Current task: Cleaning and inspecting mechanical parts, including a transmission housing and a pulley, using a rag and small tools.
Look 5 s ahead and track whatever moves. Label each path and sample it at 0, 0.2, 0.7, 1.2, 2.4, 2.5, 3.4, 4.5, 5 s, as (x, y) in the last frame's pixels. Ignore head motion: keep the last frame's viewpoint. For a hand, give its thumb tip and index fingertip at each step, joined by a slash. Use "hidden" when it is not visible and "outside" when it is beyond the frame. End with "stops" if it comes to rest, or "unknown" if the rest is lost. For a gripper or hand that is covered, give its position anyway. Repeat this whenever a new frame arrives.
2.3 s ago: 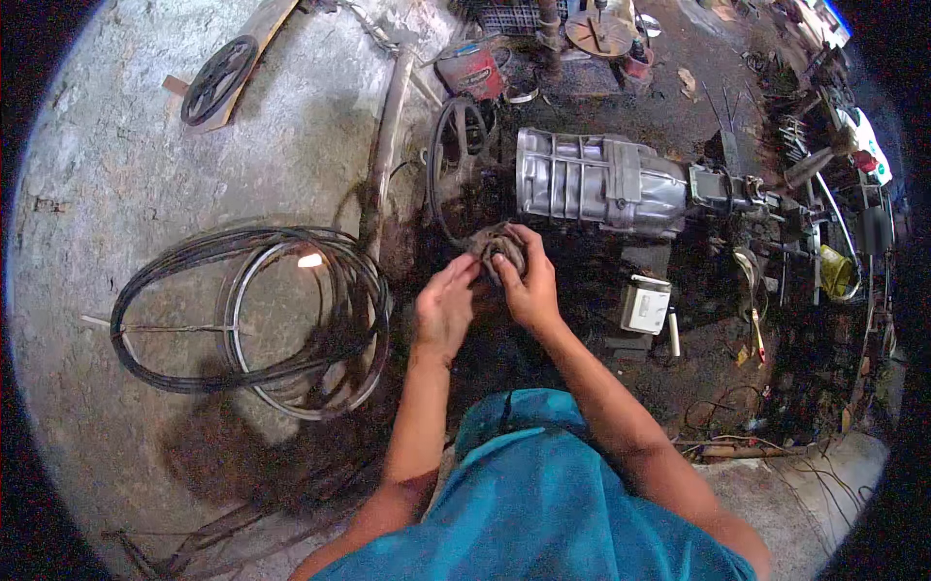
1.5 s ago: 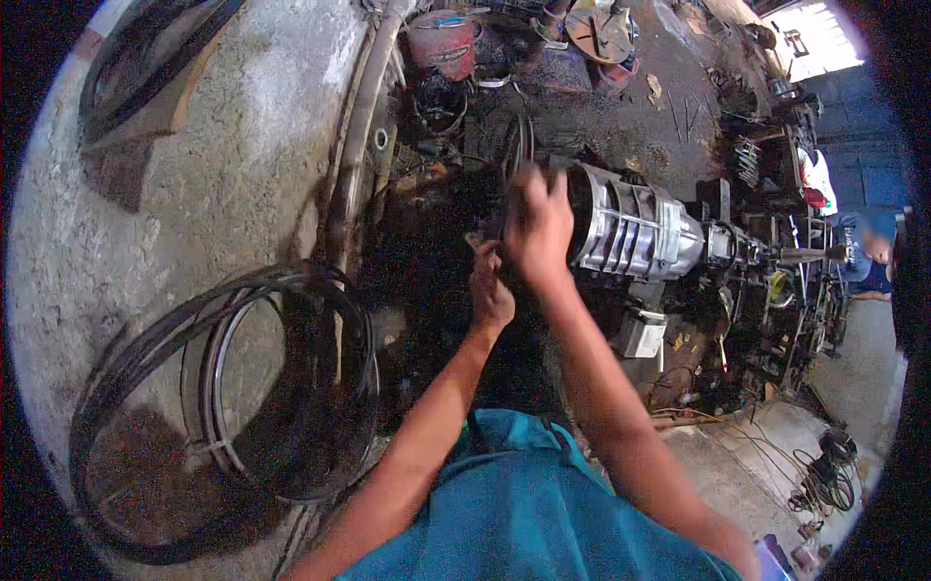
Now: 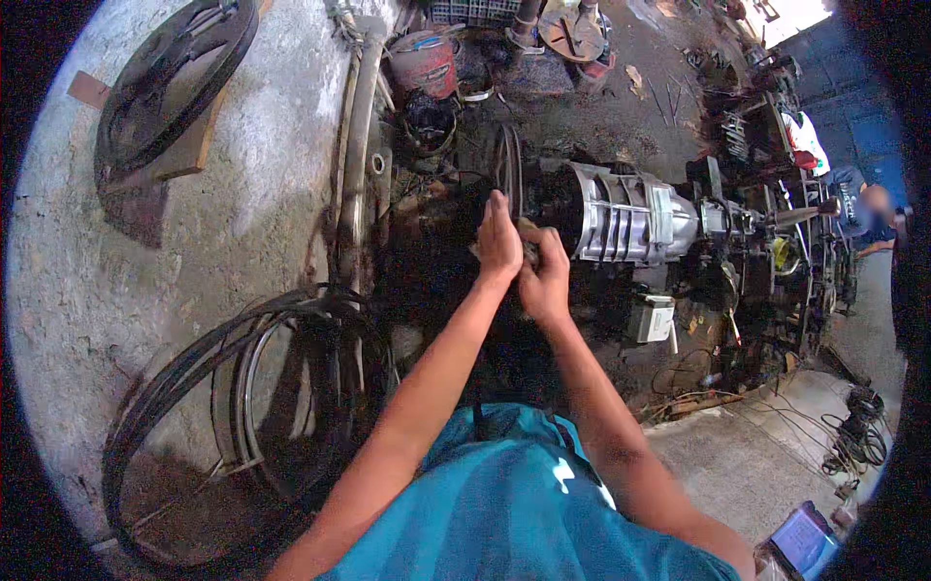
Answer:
dirty brown rag: (527, 244) (521, 220) (507, 189) (520, 107) (507, 245) (513, 209) (512, 265) (508, 190) (510, 123)
dark spoked steering wheel: (509, 189) (511, 184) (502, 179) (528, 168) (502, 197) (497, 189) (498, 208) (504, 197) (516, 175)
left hand: (484, 194)/(507, 201) (481, 198)/(510, 200) (516, 218)/(507, 220) (526, 205)/(528, 219) (486, 143)/(496, 160) (479, 139)/(494, 156) (496, 150)/(486, 162) (490, 169)/(460, 155) (507, 167)/(487, 152)
right hand: (522, 252)/(522, 226) (521, 222)/(520, 203) (505, 192)/(512, 178) (520, 115)/(519, 101) (505, 250)/(514, 240) (511, 213)/(519, 200) (506, 269)/(517, 254) (502, 191)/(512, 180) (507, 128)/(518, 121)

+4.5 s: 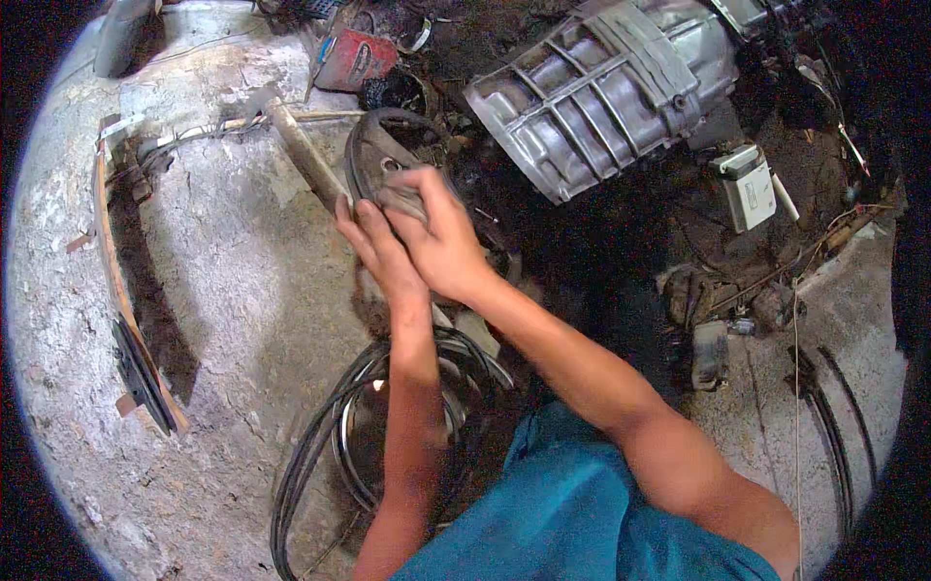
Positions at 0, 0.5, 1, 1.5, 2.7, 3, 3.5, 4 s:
dirty brown rag: (402, 200) (381, 96) (382, 99) (398, 96) (388, 135) (343, 101) (381, 87) (376, 142)
dark spoked steering wheel: (419, 196) (394, 179) (385, 176) (393, 176) (383, 195) (380, 189) (390, 175) (383, 204)
left hand: (361, 202)/(351, 190) (366, 191)/(360, 172) (369, 184)/(361, 168) (386, 204)/(361, 183) (379, 215)/(355, 193) (379, 211)/(358, 193) (397, 213)/(377, 193) (393, 239)/(368, 218)
right hand: (393, 211)/(398, 184) (381, 105)/(388, 85) (384, 104)/(391, 96) (401, 102)/(411, 91) (387, 144)/(390, 123) (340, 110)/(341, 87) (381, 91)/(384, 78) (379, 155)/(377, 140)

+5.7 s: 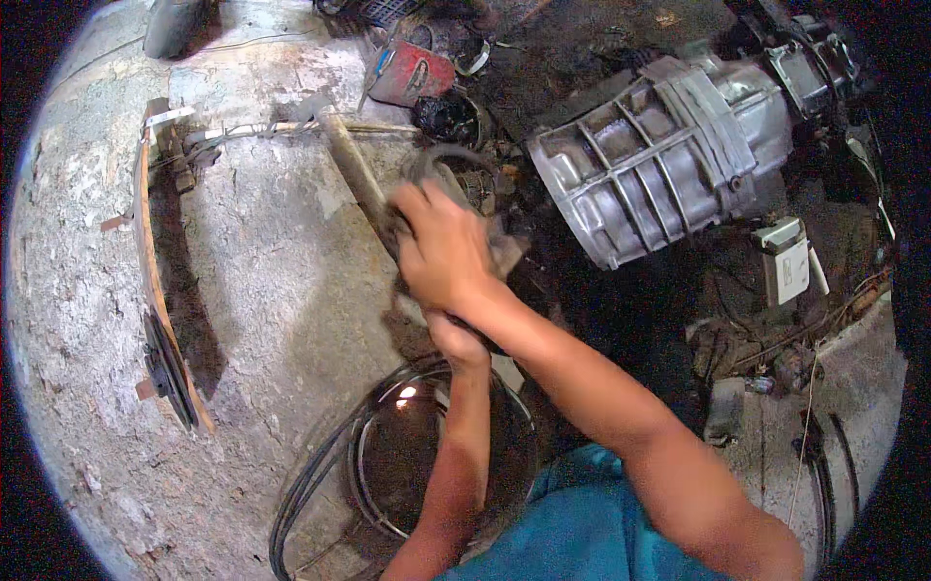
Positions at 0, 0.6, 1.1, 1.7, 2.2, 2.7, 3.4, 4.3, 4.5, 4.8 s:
dirty brown rag: (402, 218) (547, 312) (584, 298) (566, 319) (547, 339) (560, 330) (543, 294) (540, 263) (576, 288) (489, 262)
dark spoked steering wheel: (465, 232) (484, 257) (489, 253) (485, 254) (484, 252) (483, 250) (480, 249) (480, 252) (490, 245) (475, 246)
left hand: (419, 304)/(416, 267) (424, 261)/(403, 236) (429, 265)/(434, 243) (430, 273)/(444, 251) (401, 214)/(423, 209) (390, 191)/(420, 192) (399, 178)/(427, 181) (393, 194)/(422, 193) (415, 194)/(437, 191) (405, 201)/(428, 192)
right hand: (411, 229)/(400, 203) (545, 320)/(548, 292) (579, 300)/(584, 286) (535, 234)/(541, 214) (543, 342)/(540, 322) (562, 329)/(560, 311) (543, 296)/(552, 280) (539, 272)/(548, 245) (570, 294)/(578, 275) (481, 267)/(477, 254)

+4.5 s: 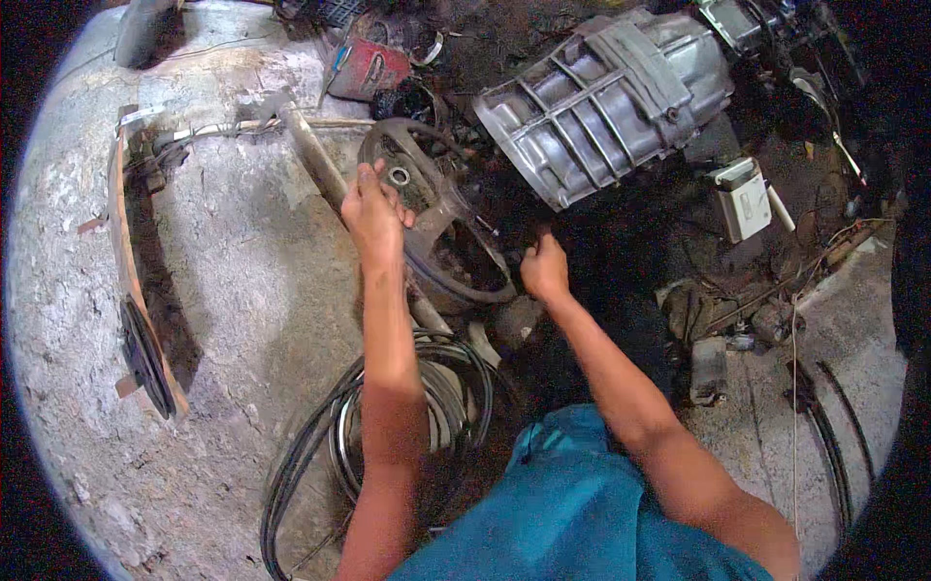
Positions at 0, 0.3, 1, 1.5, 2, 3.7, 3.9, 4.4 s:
dirty brown rag: (532, 250) (437, 218) (432, 254) (556, 299) (682, 306) (594, 315) (658, 283) (677, 267)
left hand: (362, 164)/(384, 163) (354, 173)/(376, 166) (387, 215)/(346, 210) (485, 229)/(431, 203) (592, 133)/(554, 110) (590, 61)/(552, 34) (611, 60)/(574, 34) (574, 59)/(551, 29)
right hand: (527, 255)/(532, 237) (430, 223)/(424, 212) (415, 286)/(397, 242) (540, 316)/(575, 261) (678, 316)/(700, 273) (613, 301)/(613, 280) (684, 267)/(677, 261) (694, 244)/(692, 219)

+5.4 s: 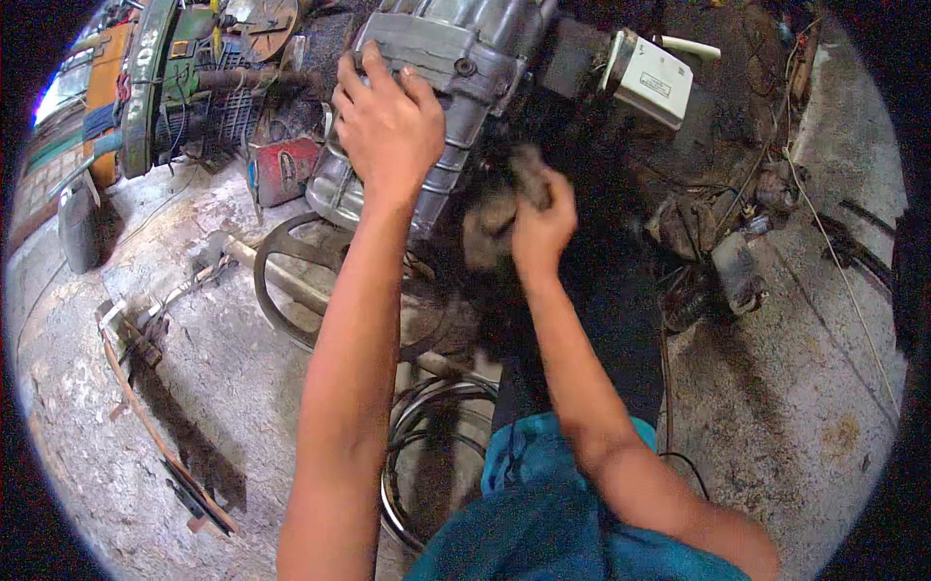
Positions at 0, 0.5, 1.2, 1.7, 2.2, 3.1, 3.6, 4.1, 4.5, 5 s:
dirty brown rag: (502, 211) (480, 185) (423, 174) (355, 164) (383, 156) (354, 168) (425, 176) (395, 161) (377, 133) (392, 79)
left hand: (410, 71)/(374, 45) (416, 66)/(378, 40) (281, 167)/(279, 165) (305, 181)/(307, 189) (324, 179)/(312, 185) (325, 175)/(317, 183) (323, 184)/(310, 188) stops
right hand: (494, 212)/(501, 183) (480, 207)/(500, 184) (436, 206)/(419, 157) (383, 178)/(344, 147) (430, 196)/(389, 174) (395, 171)/(366, 136) (433, 184)/(418, 162) (408, 171)/(392, 144) (398, 145)/(379, 119) (416, 69)/(402, 37)

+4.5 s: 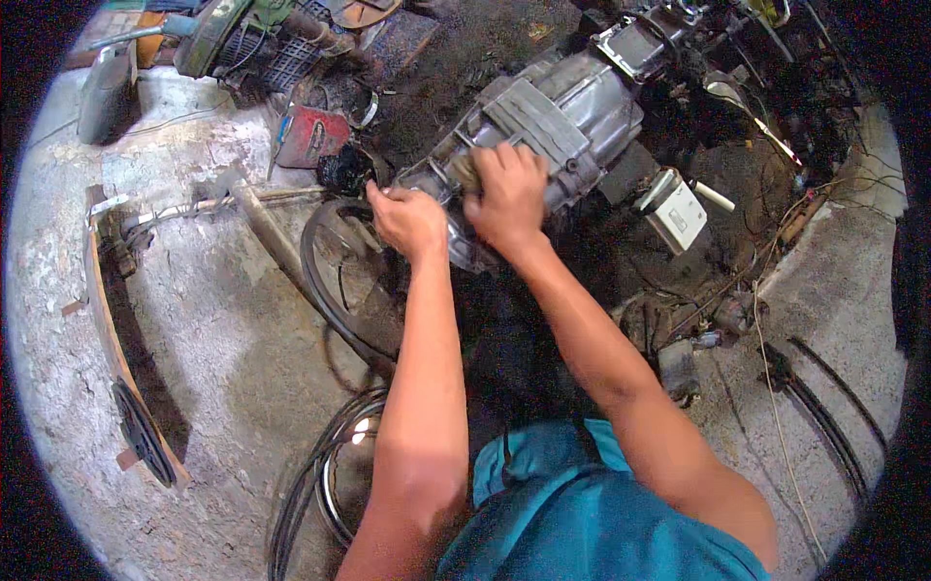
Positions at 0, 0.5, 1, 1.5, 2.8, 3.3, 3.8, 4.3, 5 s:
dirty brown rag: (467, 173) (499, 136) (634, 70) (609, 80) (608, 81) (656, 94) (674, 110) (655, 68) (644, 77)
left hand: (389, 190)/(370, 184) (387, 190)/(369, 183) (388, 186)/(374, 176) (389, 193)/(375, 179) outside outside outside outside outside
right hand: (477, 190)/(477, 164) (519, 137)/(526, 109) (654, 68)/(676, 58) (611, 99)/(621, 82) (629, 121)/(614, 82) (670, 103)/(658, 96) (679, 116)/(675, 107) (661, 91)/(647, 57) (661, 100)/(649, 68)

